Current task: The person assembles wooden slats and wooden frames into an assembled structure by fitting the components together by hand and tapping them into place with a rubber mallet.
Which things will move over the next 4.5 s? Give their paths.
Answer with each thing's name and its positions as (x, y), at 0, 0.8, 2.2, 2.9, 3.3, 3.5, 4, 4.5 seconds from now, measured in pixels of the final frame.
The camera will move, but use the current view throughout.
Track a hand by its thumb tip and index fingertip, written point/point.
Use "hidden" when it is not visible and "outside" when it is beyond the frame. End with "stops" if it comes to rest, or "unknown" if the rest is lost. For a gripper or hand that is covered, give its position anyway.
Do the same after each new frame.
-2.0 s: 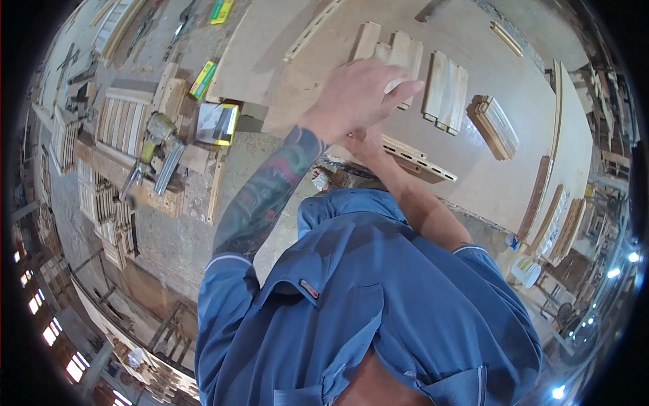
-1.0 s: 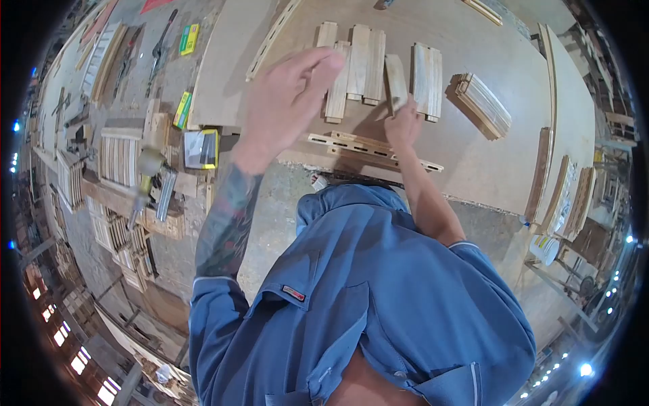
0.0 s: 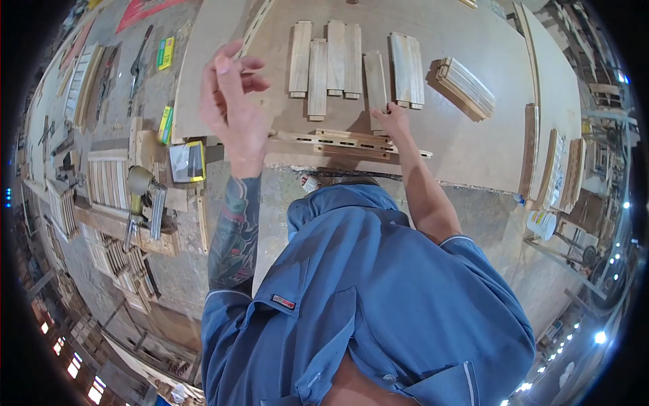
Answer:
tenoned wooden slat: (317, 79) (317, 79) (317, 79) (333, 86) (365, 109) (353, 121) (336, 151) hidden
left hand: (220, 60)/(240, 45) (238, 67)/(251, 51) (347, 103)/(317, 81) (334, 100)/(304, 88) (330, 98)/(305, 89) (325, 93)/(305, 87) (321, 89)/(304, 81) (324, 96)/(308, 87)
right hand: (371, 110)/(385, 112) (380, 99)/(381, 104) (318, 124)/(314, 115) (340, 124)/(353, 109) (338, 130)/(338, 124) (338, 144)/(335, 133) (336, 126)/(330, 119) (321, 90)/(326, 78)

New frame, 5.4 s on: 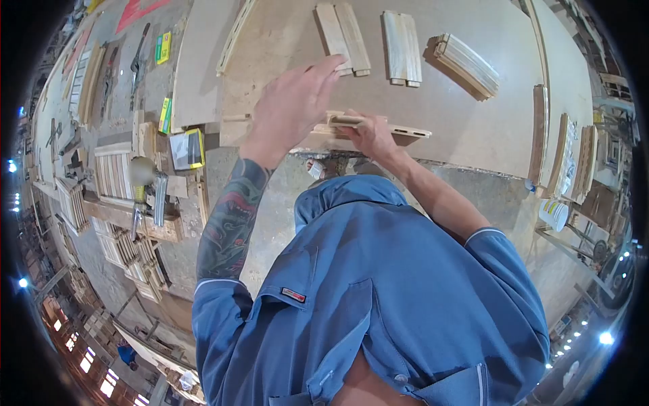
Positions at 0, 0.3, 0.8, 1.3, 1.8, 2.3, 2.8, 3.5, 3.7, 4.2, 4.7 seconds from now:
tenoned wooden slat: (353, 39) (353, 39) (366, 26) (383, 114) hidden hidden hidden hidden hidden hidden hidden
grey-streaked wooden slat: (394, 48) (394, 48) (394, 48) (394, 48) (394, 48) (368, 37) (407, 91) (417, 125) (418, 133) (398, 106) (375, 132)
left hand: (336, 78)/(339, 63) (347, 78)/(341, 63) (381, 86)/(365, 76) (375, 86)/(367, 78) (422, 97)/(400, 81) (397, 92)/(374, 79) (392, 88)/(373, 77) (393, 86)/(375, 77) (392, 86)/(373, 76) (386, 80)/(374, 72) (388, 80)/(376, 71)
right hand: (344, 128)/(347, 122) (362, 93)/(362, 75) (364, 63)/(372, 64) (377, 129)/(372, 118) (385, 118)/(381, 105) (372, 68)/(380, 51) (382, 113)/(378, 110) (398, 129)/(396, 122) (399, 132)/(398, 127) (377, 120)/(375, 112) (382, 130)/(375, 122)

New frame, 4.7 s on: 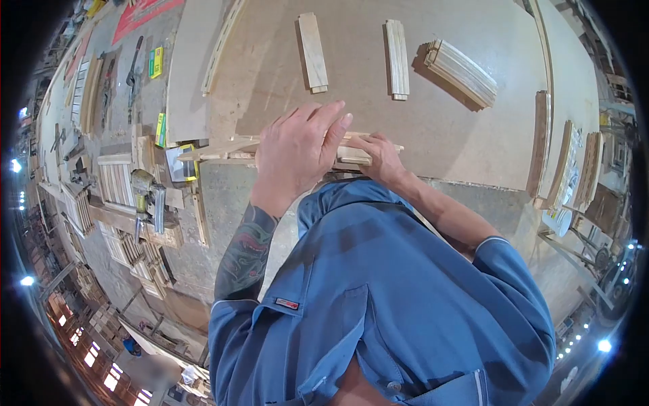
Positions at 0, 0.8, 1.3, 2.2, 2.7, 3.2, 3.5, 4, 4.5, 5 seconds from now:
long slotted wooden rail: (343, 143) (343, 143) (343, 143) (343, 143) (343, 143) (343, 143) (343, 143) (329, 140) (314, 124) (315, 157)
tenoned wooden slat: hidden hidden hidden hidden hidden hidden hidden hidden (271, 74) (296, 105)
tenoned wooden slat: hidden hidden hidden hidden hidden hidden hidden hidden (248, 84) (276, 109)
tenoned wooden slat: (313, 53) (314, 66) (410, 130) hidden hidden hidden hidden hidden (349, 48) (356, 93)
tenoned wooden slat: hidden hidden hidden hidden hidden hidden hidden hidden (297, 63) (316, 101)
tenoned wooden slat: hidden hidden hidden hidden hidden hidden hidden hidden (227, 94) (257, 114)
grey-streaked wooden slat: (353, 154) hidden hidden hidden hidden hidden hidden hidden (316, 57) (330, 96)
tenoned wooden slat: (398, 59) (398, 59) (398, 59) (399, 60) (409, 58) (422, 143) (417, 159) (412, 153) (379, 43) (375, 91)
tenoned wooden slat: hidden hidden hidden hidden hidden hidden hidden hidden (207, 104) (239, 119)
left hand: (346, 117)/(338, 104) (393, 131)/(383, 101) (400, 137)/(381, 106) (428, 130)/(394, 109) (422, 126)/(387, 115) (428, 132)/(392, 119) (428, 133)/(392, 113) (252, 120)/(224, 87) (212, 99)/(217, 98) (230, 116)/(237, 113)
right hand: (360, 151)/(351, 145) (333, 92)/(337, 84) (379, 150)/(379, 142) (403, 87)/(412, 70) (406, 88)/(405, 88) (402, 156)/(398, 148) (401, 159)/(399, 155) (396, 156)/(393, 148) (396, 101)/(398, 96) (392, 132)/(392, 134)

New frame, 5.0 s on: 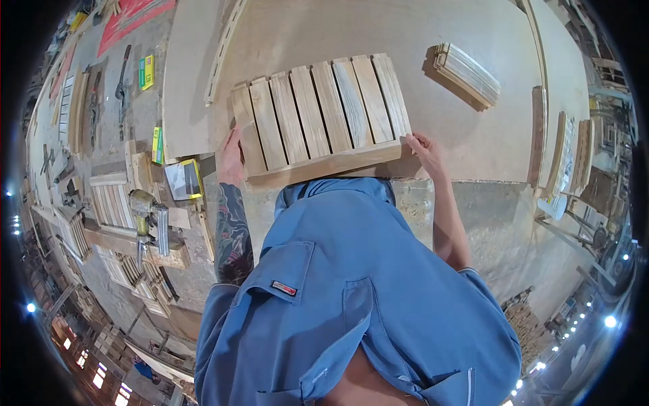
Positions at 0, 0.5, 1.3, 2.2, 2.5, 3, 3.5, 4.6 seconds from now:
long slotted wooden rail: (327, 164) (330, 164) (329, 164) (329, 164) (329, 163) (329, 164) (315, 158) (264, 127)
tenoned wooden slat: (309, 113) (309, 112) (310, 112) (310, 112) (310, 112) (310, 112) (296, 99) (194, 82)
tenoned wooden slat: (288, 118) (288, 118) (289, 118) (289, 118) (289, 117) (289, 117) (273, 107) (172, 99)
tenoned wooden slat: (372, 99) (372, 99) (372, 99) (373, 99) (373, 98) (373, 98) (370, 81) (285, 29)
tenoned wooden slat: (331, 108) (331, 108) (332, 108) (332, 108) (332, 107) (332, 107) (321, 93) (220, 63)
tenoned wooden slat: (268, 124) (268, 124) (268, 124) (268, 124) (268, 124) (268, 124) (250, 114) (153, 117)
grey-streaked wooden slat: (352, 104) (352, 103) (352, 103) (352, 103) (352, 102) (352, 102) (347, 87) (250, 46)
tenoned wooden slat: (391, 96) (384, 93) (385, 92) (385, 92) (385, 91) (386, 92) (388, 76) (317, 15)
tenoned wooden slat: (248, 130) (249, 130) (248, 129) (248, 129) (248, 129) (248, 129) (231, 122) (137, 129)
left hand: (237, 127)/(242, 123) (232, 123)/(244, 119) (235, 125)/(244, 123) (235, 124)/(243, 123) (235, 124)/(244, 122) (235, 124)/(243, 122) (226, 114)/(231, 110) (131, 122)/(143, 113)
right hand: (408, 137)/(406, 138) (418, 119)/(411, 137) (419, 118)/(410, 135) (418, 118)/(411, 137) (417, 118)/(411, 136) (417, 118)/(411, 136) (394, 131)/(392, 125) (349, 87)/(355, 76)

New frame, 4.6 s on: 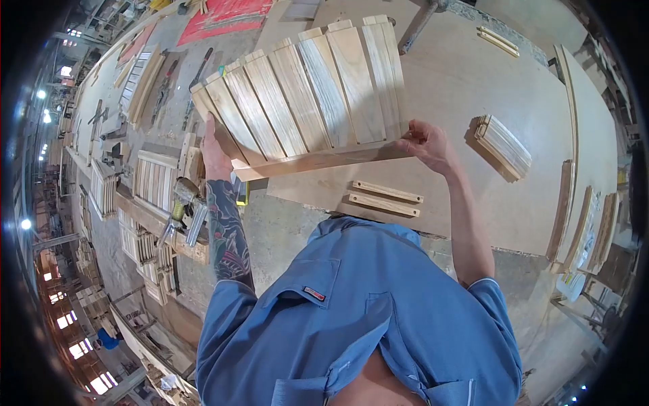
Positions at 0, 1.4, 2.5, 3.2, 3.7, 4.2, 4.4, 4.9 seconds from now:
long slotted wooden rail: (322, 159) (347, 153) (336, 104) (313, 13) (313, 13) (313, 13) (313, 13) hidden
tenoned wooden slat: (275, 104) (328, 132) (338, 148) hidden hidden hidden hidden hidden
tenoned wooden slat: (253, 112) (303, 136) (319, 153) hidden hidden hidden hidden hidden
tenoned wooden slat: (357, 82) (407, 120) (393, 132) hidden hidden hidden hidden hidden
tenoned wooden slat: (300, 95) (355, 127) (357, 143) hidden hidden hidden hidden hidden
tenoned wooden slat: (233, 120) (283, 139) (301, 158) hidden hidden hidden hidden hidden
grey-streaked wooden slat: (327, 88) (382, 123) (377, 138) hidden hidden hidden hidden hidden
tenoned wooden slat: (385, 79) (426, 119) (407, 124) hidden hidden hidden hidden hidden
tenoned wooden slat: (216, 124) (264, 143) (282, 159) hidden hidden hidden hidden hidden
long slotted wooden rail: (560, 209) (560, 209) (560, 209) (560, 209) (560, 209) (560, 207) (556, 206) (465, 205)
long slotted wooden rail: hidden hidden hidden hidden (579, 226) (579, 219) (575, 220) (483, 205)
left hand: (210, 116)/(220, 113) (266, 138)/(265, 128) (294, 198)/(300, 177) (336, 146)/(328, 138) (332, 158)/(329, 160) (425, 178)/(412, 167) (480, 213)/(470, 198) (460, 211)/(466, 197)
right hand: (399, 142)/(405, 134) (420, 105)/(419, 102) (424, 162)/(411, 142) (405, 129)/(408, 122) (484, 210)/(478, 209) (555, 244)/(566, 243) (546, 246)/(549, 243) (493, 235)/(495, 226)

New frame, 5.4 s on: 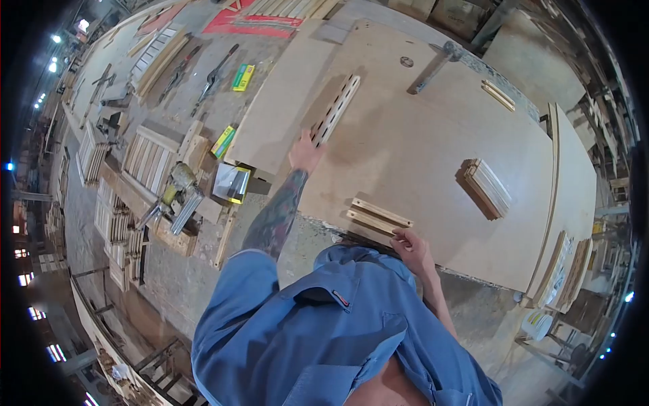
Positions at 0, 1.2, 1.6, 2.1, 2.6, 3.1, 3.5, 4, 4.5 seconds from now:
stack of wooden slats: (487, 189) (487, 189) (473, 188) (418, 166) (416, 163) (408, 161) (406, 160) (415, 165) (415, 165)
long slotted wooden rail: (336, 114) (386, 224) (380, 221) stops
brown wooden slat: hidden hidden hidden hidden (377, 132) (380, 136) (363, 134) (389, 156) (351, 169)
left hand: (324, 143)/(308, 134) (403, 206)/(402, 192) (457, 209)/(445, 209) (416, 167)/(405, 169) (381, 150)/(364, 137) (384, 146)/(367, 136) (364, 136)/(354, 129) (370, 145)/(363, 137) (305, 141)/(309, 131)
right hand: (394, 241)/(396, 232) (477, 198)/(490, 183) (483, 184)/(482, 191) (427, 161)/(430, 172) (431, 173)/(441, 179) (432, 173)/(442, 181) (446, 175)/(450, 184) (408, 170)/(411, 162) (340, 193)/(344, 187)

